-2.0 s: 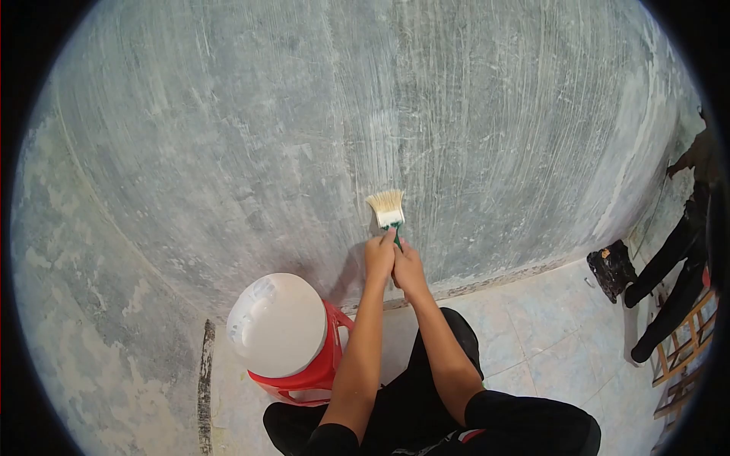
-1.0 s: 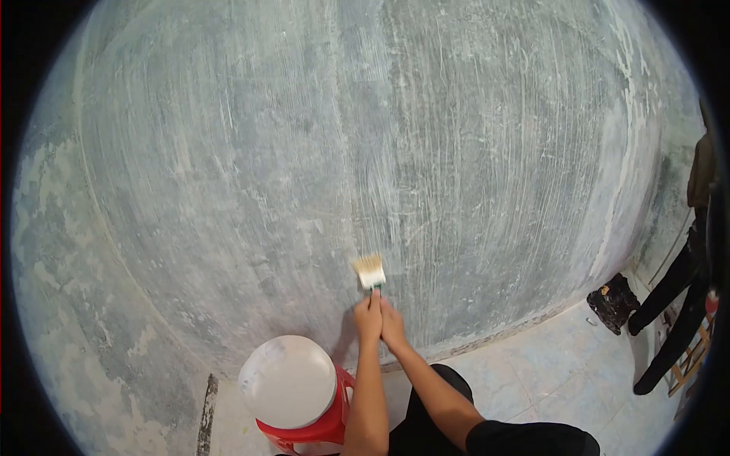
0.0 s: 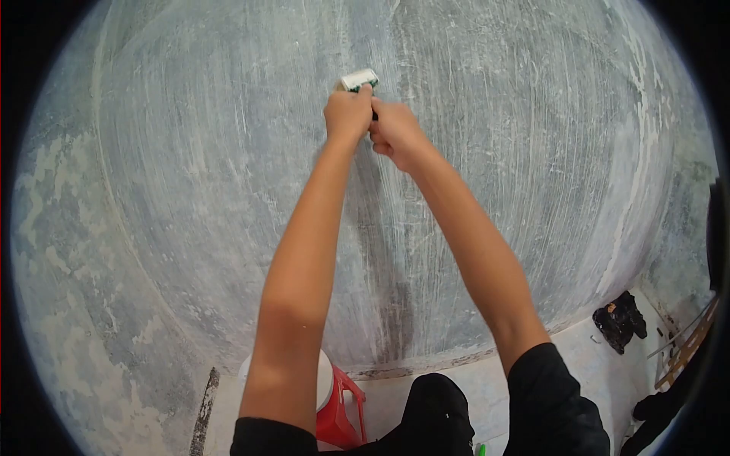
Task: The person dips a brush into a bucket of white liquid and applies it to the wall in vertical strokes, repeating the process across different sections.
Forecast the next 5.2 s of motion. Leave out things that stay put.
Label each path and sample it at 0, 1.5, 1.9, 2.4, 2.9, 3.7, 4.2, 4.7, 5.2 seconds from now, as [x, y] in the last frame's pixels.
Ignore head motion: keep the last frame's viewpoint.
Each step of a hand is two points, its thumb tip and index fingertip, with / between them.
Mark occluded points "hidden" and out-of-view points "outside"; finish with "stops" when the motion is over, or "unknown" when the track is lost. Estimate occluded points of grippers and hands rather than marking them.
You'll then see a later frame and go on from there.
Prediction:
green-handled paintbrush: [359, 81] outside outside outside [367, 46] outside [382, 124] outside [373, 140]
left hand: [368, 88]/[369, 107] outside outside/[323, 5] outside [368, 45]/[367, 69] outside [388, 126]/[387, 156] outside [376, 137]/[374, 167]
right hand: [374, 100]/[374, 119] outside outside outside [368, 45]/[364, 66] outside [388, 126]/[386, 154] outside [374, 157]/[373, 181]

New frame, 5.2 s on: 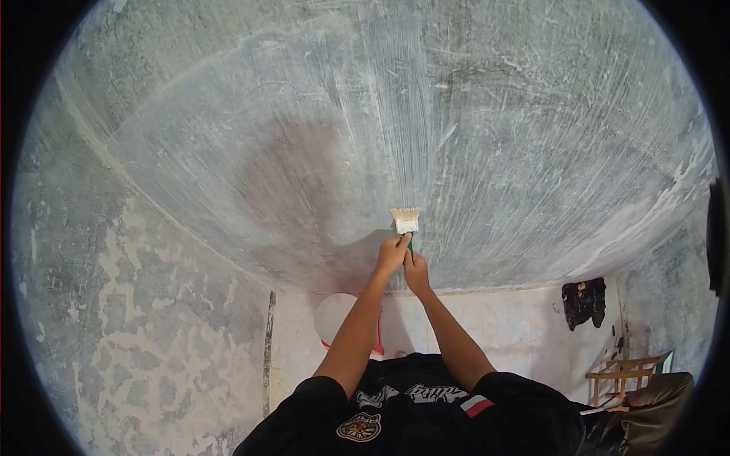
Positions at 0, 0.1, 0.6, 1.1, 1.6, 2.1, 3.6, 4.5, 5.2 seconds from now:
green-handled paintbrush: [406, 226] [403, 242] [415, 159] [414, 157] [405, 264] [422, 187] [414, 237] [400, 245] [411, 269]
left hand: [409, 233]/[405, 248] [407, 246]/[403, 261] [425, 181]/[433, 185] [414, 172]/[421, 185] [410, 265]/[414, 280] [418, 204]/[429, 223] [414, 244]/[418, 258] [400, 257]/[403, 262] [411, 282]/[413, 287]
right hand: [405, 250]/[402, 259] [405, 261]/[402, 269] [425, 210]/[422, 196] [418, 191]/[418, 181] [411, 278]/[402, 284] [421, 227]/[422, 216] [415, 256]/[410, 254] [402, 264]/[397, 261] [411, 290]/[410, 281]

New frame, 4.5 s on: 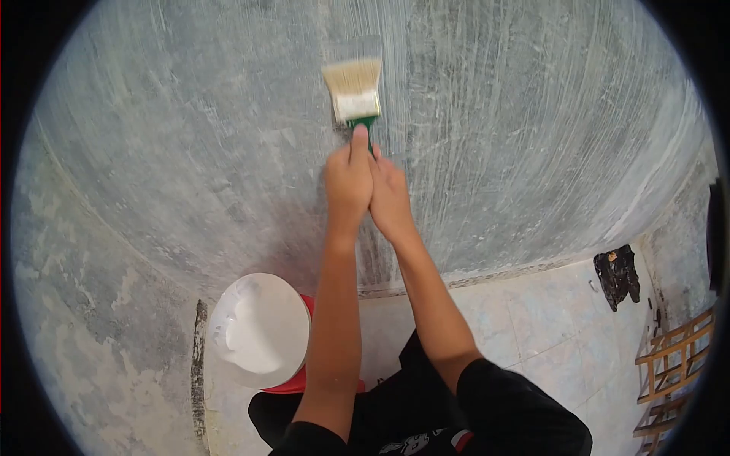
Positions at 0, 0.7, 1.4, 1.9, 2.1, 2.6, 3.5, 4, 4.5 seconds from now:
green-handled paintbrush: [357, 107] [391, 145] [394, 239] [339, 52] [348, 111] [371, 243] [376, 242] [374, 60] [387, 261]
left hand: [360, 132]/[369, 161] [395, 181]/[403, 209] [397, 251]/[402, 270] [342, 89]/[357, 128] [351, 135]/[357, 164] [373, 254]/[384, 274] [378, 251]/[386, 271] [374, 84]/[389, 123] [387, 268]/[391, 288]
right hand: [367, 158]/[356, 166] [399, 213]/[395, 199] [399, 268]/[393, 273] [350, 120]/[343, 126] [354, 160]/[348, 166] [378, 274]/[375, 270] [380, 271]/[379, 280] [378, 118]/[373, 140] [388, 284]/[387, 297]

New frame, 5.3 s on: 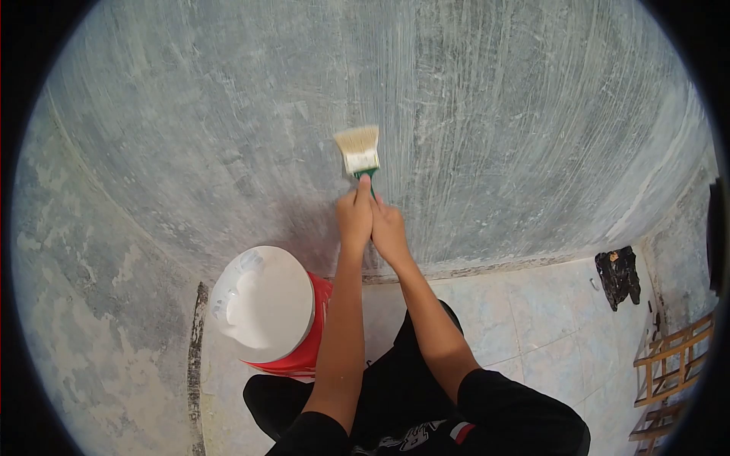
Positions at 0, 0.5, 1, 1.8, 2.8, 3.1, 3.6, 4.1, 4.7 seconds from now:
green-handled paintbrush: [362, 162] [381, 216] [345, 88] [374, 233] [391, 268] [394, 257] [263, 290] [254, 292] [259, 286]
left hand: [365, 179]/[375, 201] [384, 231]/[388, 239] [352, 109]/[370, 124] [375, 245]/[379, 260] [394, 270]/[398, 284] [397, 291]/[400, 292] [392, 335]/[395, 329] [350, 330]/[352, 327] [342, 323]/[346, 323]
right hand: [370, 197]/[365, 209] [382, 254]/[381, 257] [363, 137]/[362, 138] [378, 264]/[377, 262] [397, 279]/[389, 294] [400, 288]/[393, 300] [296, 276]/[300, 267] [273, 277]/[275, 269] [269, 260]/[292, 257]

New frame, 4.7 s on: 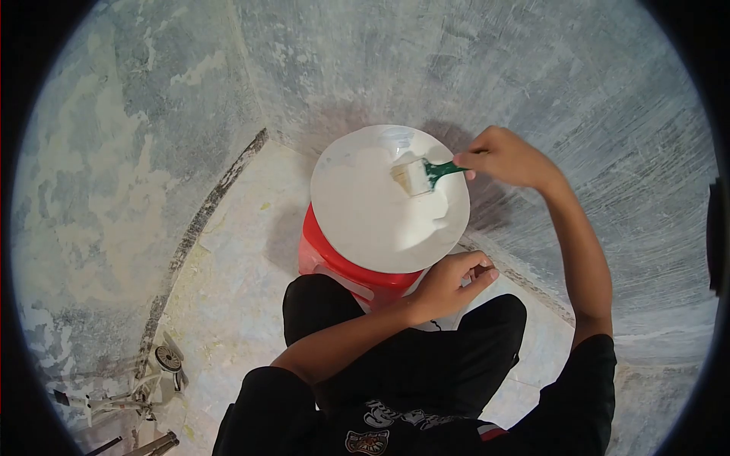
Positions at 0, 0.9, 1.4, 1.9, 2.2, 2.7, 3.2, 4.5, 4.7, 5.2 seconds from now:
green-handled paintbrush: [419, 177] [466, 204] [469, 206] [481, 201] [484, 198] [469, 169] [476, 181] [496, 150] [516, 156] [555, 204]
left hand: [494, 276]/[489, 276] [492, 273]/[487, 263] [491, 272]/[488, 260] [489, 275]/[486, 263] [489, 276]/[487, 264] [491, 277]/[487, 266] [493, 274]/[488, 262] [493, 273]/[487, 262] [496, 275]/[493, 266] [517, 266]/[514, 252]
right hand: [462, 160]/[480, 173] [509, 187]/[530, 197] [514, 210]/[506, 195] [525, 197]/[518, 185] [530, 195]/[520, 181] [523, 160]/[523, 154] [513, 169]/[512, 166] [536, 162]/[534, 165] [540, 187]/[535, 189] [545, 234]/[544, 231]

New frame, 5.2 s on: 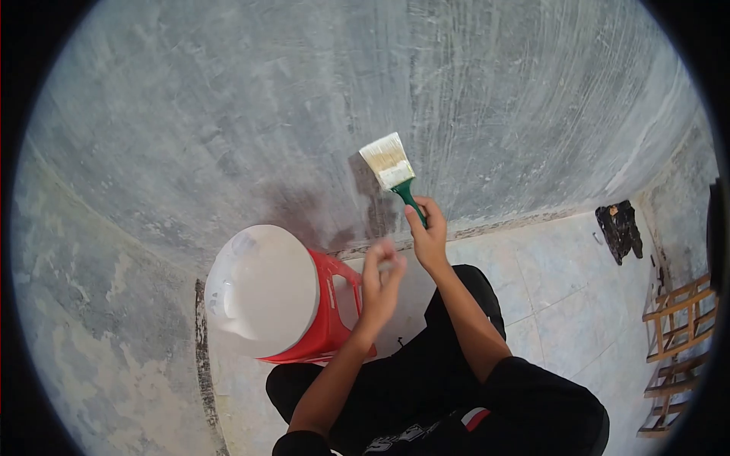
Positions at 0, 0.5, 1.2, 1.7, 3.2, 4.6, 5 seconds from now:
green-handled paintbrush: [396, 174] [381, 160] [375, 196] [380, 177] [382, 157] [394, 212] [375, 193]
left hand: [400, 259]/[393, 247] [382, 181]/[392, 185] [373, 215]/[387, 223] [381, 192]/[390, 206] [387, 181]/[397, 194] [395, 221]/[399, 233] [377, 208]/[387, 221]
right hand: [408, 208]/[408, 205] [387, 190]/[384, 189] [379, 226]/[371, 225] [384, 205]/[370, 210] [392, 199]/[381, 190] [397, 233]/[390, 237] [383, 227]/[377, 219]

